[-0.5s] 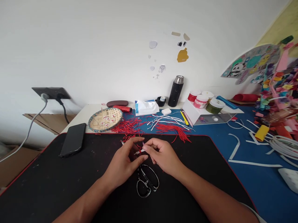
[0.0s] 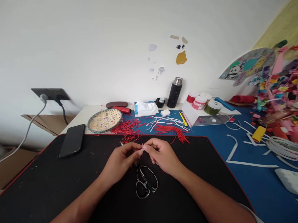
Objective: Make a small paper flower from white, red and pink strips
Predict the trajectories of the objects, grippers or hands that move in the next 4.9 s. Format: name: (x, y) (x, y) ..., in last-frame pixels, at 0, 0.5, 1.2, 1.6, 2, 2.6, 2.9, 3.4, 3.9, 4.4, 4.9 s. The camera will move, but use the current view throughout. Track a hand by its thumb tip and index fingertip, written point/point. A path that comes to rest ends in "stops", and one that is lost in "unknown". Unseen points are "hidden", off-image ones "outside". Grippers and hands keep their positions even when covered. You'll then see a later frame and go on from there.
left hand: (144, 151)/(144, 151) (143, 147)/(141, 152) (140, 149)/(140, 151) (140, 148)/(140, 150) (137, 149)/(140, 150) (137, 150)/(139, 151) stops
right hand: (143, 145)/(144, 150) (144, 144)/(143, 148) (142, 145)/(144, 149) (143, 145)/(144, 150) (143, 144)/(144, 148) (144, 149)/(143, 150) (143, 150)/(144, 153) (144, 151)/(144, 153) (143, 151)/(144, 154) (144, 151)/(143, 153) (143, 148)/(141, 150)

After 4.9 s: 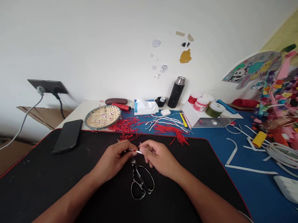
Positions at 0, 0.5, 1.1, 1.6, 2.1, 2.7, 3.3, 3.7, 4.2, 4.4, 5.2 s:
small white and red paper strip piece: (136, 151) (135, 149) (135, 150) (129, 143) (130, 144) (132, 146) (125, 139) (129, 142) (135, 149) (135, 150) (128, 143)
pink curved tweezers: (141, 144) (141, 145) (142, 145) (142, 145) (150, 143) (143, 150) (137, 141) (139, 142) (141, 143) (144, 143) (145, 144)
left hand: (136, 151)/(138, 154) (138, 150)/(138, 148) (138, 150)/(137, 149) (131, 142)/(131, 142) (133, 142)/(132, 144) (137, 146)/(136, 148) (129, 140)/(128, 140) (131, 141)/(130, 142) (137, 149)/(136, 149) (137, 150)/(137, 150) (130, 142)/(133, 140)
right hand: (141, 148)/(139, 150) (138, 152)/(139, 157) (137, 152)/(139, 159) (144, 146)/(143, 147) (151, 147)/(150, 143) (144, 150)/(143, 151) (143, 147)/(141, 148) (139, 144)/(134, 153) (141, 143)/(145, 152) (143, 140)/(144, 151) (143, 150)/(141, 150)

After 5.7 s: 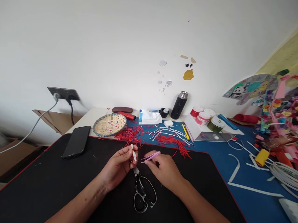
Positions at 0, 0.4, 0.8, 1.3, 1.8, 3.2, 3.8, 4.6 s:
small white and red paper strip piece: (134, 152) (137, 154) (138, 156) (139, 157) (139, 158) (139, 159) (140, 167) (140, 163)
pink curved tweezers: (152, 156) (157, 163) (157, 168) (156, 171) (157, 172) (155, 164) (151, 159) (144, 155)
left hand: (135, 150)/(137, 149) (138, 152)/(141, 150) (140, 154)/(143, 151) (141, 155)/(144, 153) (141, 156)/(144, 153) (142, 157)/(143, 157) (143, 165)/(142, 166) (144, 161)/(143, 160)
right hand: (147, 161)/(145, 160) (147, 163)/(146, 158) (146, 166)/(143, 161) (146, 168)/(141, 162) (145, 169)/(140, 159) (143, 167)/(139, 169) (142, 166)/(144, 173) (144, 158)/(146, 170)

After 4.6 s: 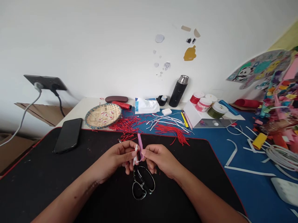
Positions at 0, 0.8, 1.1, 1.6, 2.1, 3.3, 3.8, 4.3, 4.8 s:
small white and red paper strip piece: (136, 155) (134, 147) (136, 148) (134, 145) (135, 146) (132, 145) stops
pink curved tweezers: (141, 146) (138, 149) (141, 148) (142, 148) (148, 142) (149, 153) (149, 154) (150, 151) (150, 150)
left hand: (140, 153)/(140, 152) (138, 146)/(136, 147) (141, 149)/(139, 149) (137, 144)/(136, 145) (139, 145)/(136, 146) (135, 143)/(135, 145) (135, 142)/(136, 140) stops
right hand: (140, 150)/(143, 160) (136, 155)/(140, 160) (137, 153)/(139, 160) (143, 144)/(132, 160) (141, 145)/(134, 157) (141, 150)/(140, 157) (140, 156)/(138, 159) (143, 156)/(141, 158) (143, 153)/(145, 156)

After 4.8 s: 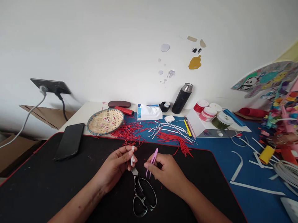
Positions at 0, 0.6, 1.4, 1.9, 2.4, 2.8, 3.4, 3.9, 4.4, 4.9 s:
small white and red paper strip piece: (132, 155) (132, 155) (134, 159) (134, 160) (134, 159) (134, 158) (134, 159) (134, 158) (134, 159) (137, 161)
pink curved tweezers: (153, 162) (150, 165) (149, 162) (148, 164) (150, 162) (146, 170) (147, 165) (146, 172) (154, 160) (155, 160)
left hand: (136, 152)/(137, 150) (136, 152)/(137, 150) (138, 156)/(139, 152) (138, 156)/(139, 152) (138, 155)/(138, 151) (138, 155)/(138, 151) (138, 156)/(138, 152) (138, 156)/(138, 152) (136, 155)/(138, 151) (139, 159)/(141, 155)
right hand: (145, 164)/(147, 168) (143, 172)/(143, 173) (144, 165)/(145, 169) (141, 170)/(142, 171) (145, 168)/(144, 170) (141, 176)/(140, 178) (143, 171)/(142, 174) (142, 178)/(136, 176) (142, 168)/(141, 165) (143, 166)/(141, 164)

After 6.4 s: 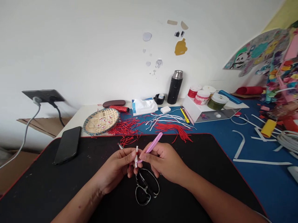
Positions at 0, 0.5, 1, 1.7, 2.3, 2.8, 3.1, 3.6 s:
small white and red paper strip piece: (136, 157) (137, 159) (137, 160) (136, 159) (131, 150) stops
pink curved tweezers: (151, 147) (147, 150) (146, 153) (145, 151) (139, 147) (138, 156) (138, 156) (146, 171)
left hand: (140, 153)/(143, 157) (141, 155)/(140, 158) (141, 158)/(140, 160) (142, 164)/(139, 160) (137, 155)/(135, 150) (136, 153)/(135, 148) (134, 150)/(133, 148) (135, 150)/(134, 148)
right hand: (138, 156)/(141, 161) (137, 156)/(141, 163) (137, 157)/(141, 166) (136, 155)/(140, 164) (141, 150)/(142, 150) (140, 157)/(136, 161) (139, 158)/(138, 165) (136, 163)/(140, 172)

